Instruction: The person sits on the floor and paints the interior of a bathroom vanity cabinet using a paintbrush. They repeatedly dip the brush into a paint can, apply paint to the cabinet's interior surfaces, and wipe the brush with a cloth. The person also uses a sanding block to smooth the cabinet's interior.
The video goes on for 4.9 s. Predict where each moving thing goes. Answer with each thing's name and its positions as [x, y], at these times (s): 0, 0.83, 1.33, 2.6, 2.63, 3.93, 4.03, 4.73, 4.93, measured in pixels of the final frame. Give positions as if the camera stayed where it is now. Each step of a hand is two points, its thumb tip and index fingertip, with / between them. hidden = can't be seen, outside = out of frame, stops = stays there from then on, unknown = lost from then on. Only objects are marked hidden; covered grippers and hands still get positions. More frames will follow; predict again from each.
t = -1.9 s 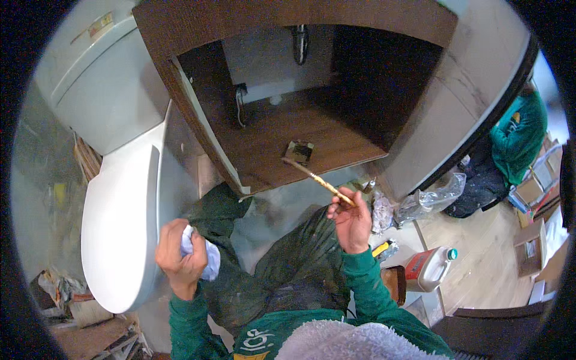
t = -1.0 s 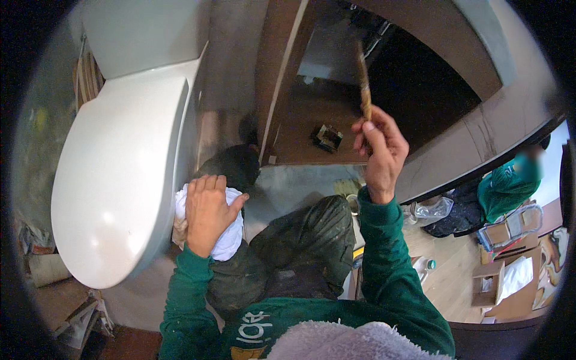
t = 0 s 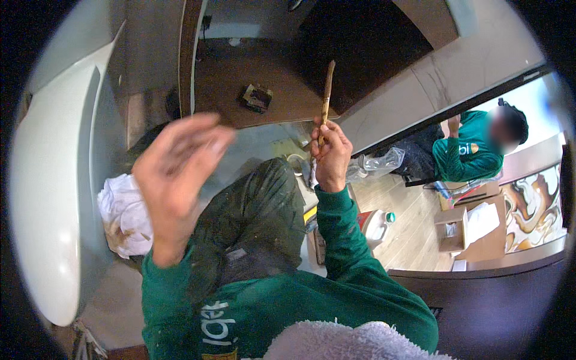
thin wooden paintbrush: [326, 106] [314, 102] [263, 126] [272, 126] [277, 125] [345, 239] [339, 237] [330, 235] [334, 241]
left hand: [213, 146]/[209, 124] outside unknown
right hand: [325, 125]/[317, 119] [310, 124]/[303, 116] [270, 142]/[262, 135] [280, 150]/[273, 143] [284, 149]/[277, 141] [346, 253]/[345, 251] [339, 251]/[340, 249] [329, 251]/[333, 248] [348, 249]/[354, 244]

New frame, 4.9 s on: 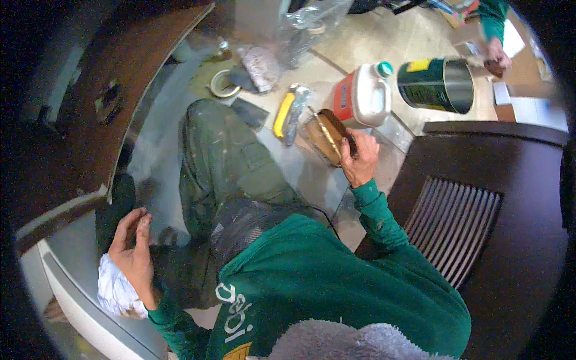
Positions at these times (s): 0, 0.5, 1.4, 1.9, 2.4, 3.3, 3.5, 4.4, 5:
green and yellow metal can: [436, 85] [436, 85] [444, 76] [316, 51] [200, 123] outside outside [177, 324] [170, 322]
left hand: [144, 219]/[140, 211] [158, 203]/[153, 192] unknown
right hand: [349, 140]/[354, 130] [448, 118]/[427, 102] [442, 103]/[417, 70] [361, 87]/[320, 70] [275, 115]/[237, 115] outside outside outside unknown

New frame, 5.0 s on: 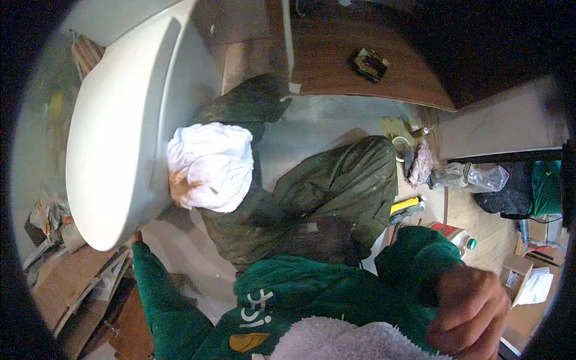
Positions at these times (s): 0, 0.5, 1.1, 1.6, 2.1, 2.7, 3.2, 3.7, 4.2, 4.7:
green and yellow metal can: [160, 213] [186, 212] hidden hidden hidden hidden hidden hidden hidden hidden
folded black sandpaper: [388, 183] [388, 183] [388, 183] [415, 186] [388, 170] [341, 154] [423, 105] hidden hidden hidden
left hand: [123, 204]/[120, 207] [172, 221]/[158, 211] [224, 163]/[210, 125] [279, 142]/[271, 106] [379, 146]/[369, 154] [305, 107]/[303, 95] unknown

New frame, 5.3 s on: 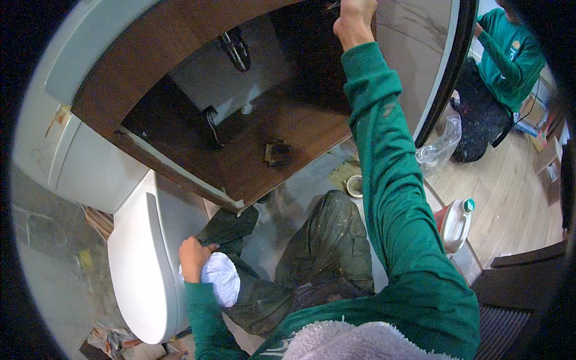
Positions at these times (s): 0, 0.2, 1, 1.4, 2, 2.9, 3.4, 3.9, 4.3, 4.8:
folded black sandpaper: [335, 7] [303, 20] [316, 19] [271, 39] [316, 60] [287, 23] [238, 43] [258, 82] [272, 47] [262, 13]
right hand: outside outside outside [292, 0]/[271, 6] [310, 57]/[303, 42] [289, 2]/[278, 0] [254, 13]/[250, 10] [266, 66]/[244, 65] [261, 48]/[270, 33] [247, 24]/[251, 2]

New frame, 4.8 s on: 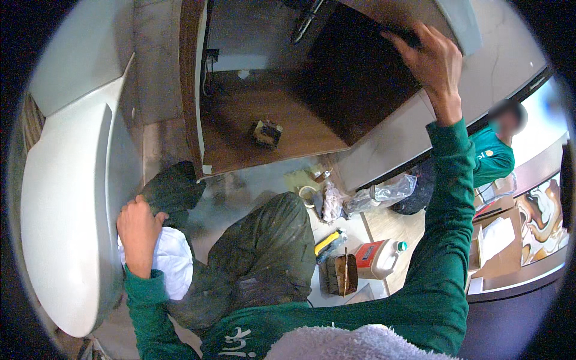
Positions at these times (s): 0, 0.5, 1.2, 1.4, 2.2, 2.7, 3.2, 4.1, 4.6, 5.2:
folded black sandpaper: [402, 37] [372, 11] [264, 194] [254, 192] [247, 159] [206, 29] outside [347, 4] [306, 124] [326, 126]
left hand: [160, 217]/[142, 208] [161, 215]/[143, 205] [233, 218]/[220, 192] [228, 203]/[221, 198] [256, 145]/[244, 149] [222, 32]/[218, 35] outside [337, 9]/outside [295, 145]/[296, 125] outside
right hand: [385, 31]/[402, 22] [356, 14]/[380, 4] [275, 192]/[266, 186] [261, 195]/[260, 171] [260, 174]/[243, 168] [240, 168]/[220, 167] [220, 183]/[211, 184] [231, 190]/[221, 189] [302, 167]/[296, 133] [338, 120]/[324, 100]

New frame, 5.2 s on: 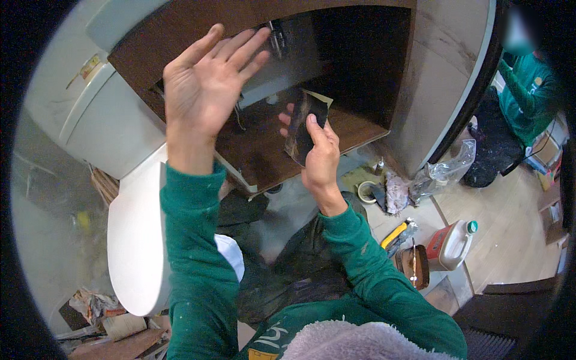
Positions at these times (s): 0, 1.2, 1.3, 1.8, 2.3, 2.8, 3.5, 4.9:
folded black sandpaper: [307, 124] [375, 5] [384, 5] [393, 40] [399, 76] outside [351, 38] [220, 39]
left hand: [207, 33]/[226, 23] [140, 77]/[193, 54] [139, 79]/[193, 55] [162, 132]/[195, 95] [187, 212]/[185, 192] [217, 223]/[202, 215] [222, 225]/[207, 222] [224, 223]/[209, 225]
right hand: [312, 115]/[298, 103] outside/[378, 6] outside/[385, 3] outside/[383, 3] [405, 57]/[398, 50] [313, 9]/outside [347, 37]/[344, 30] [204, 48]/[208, 32]

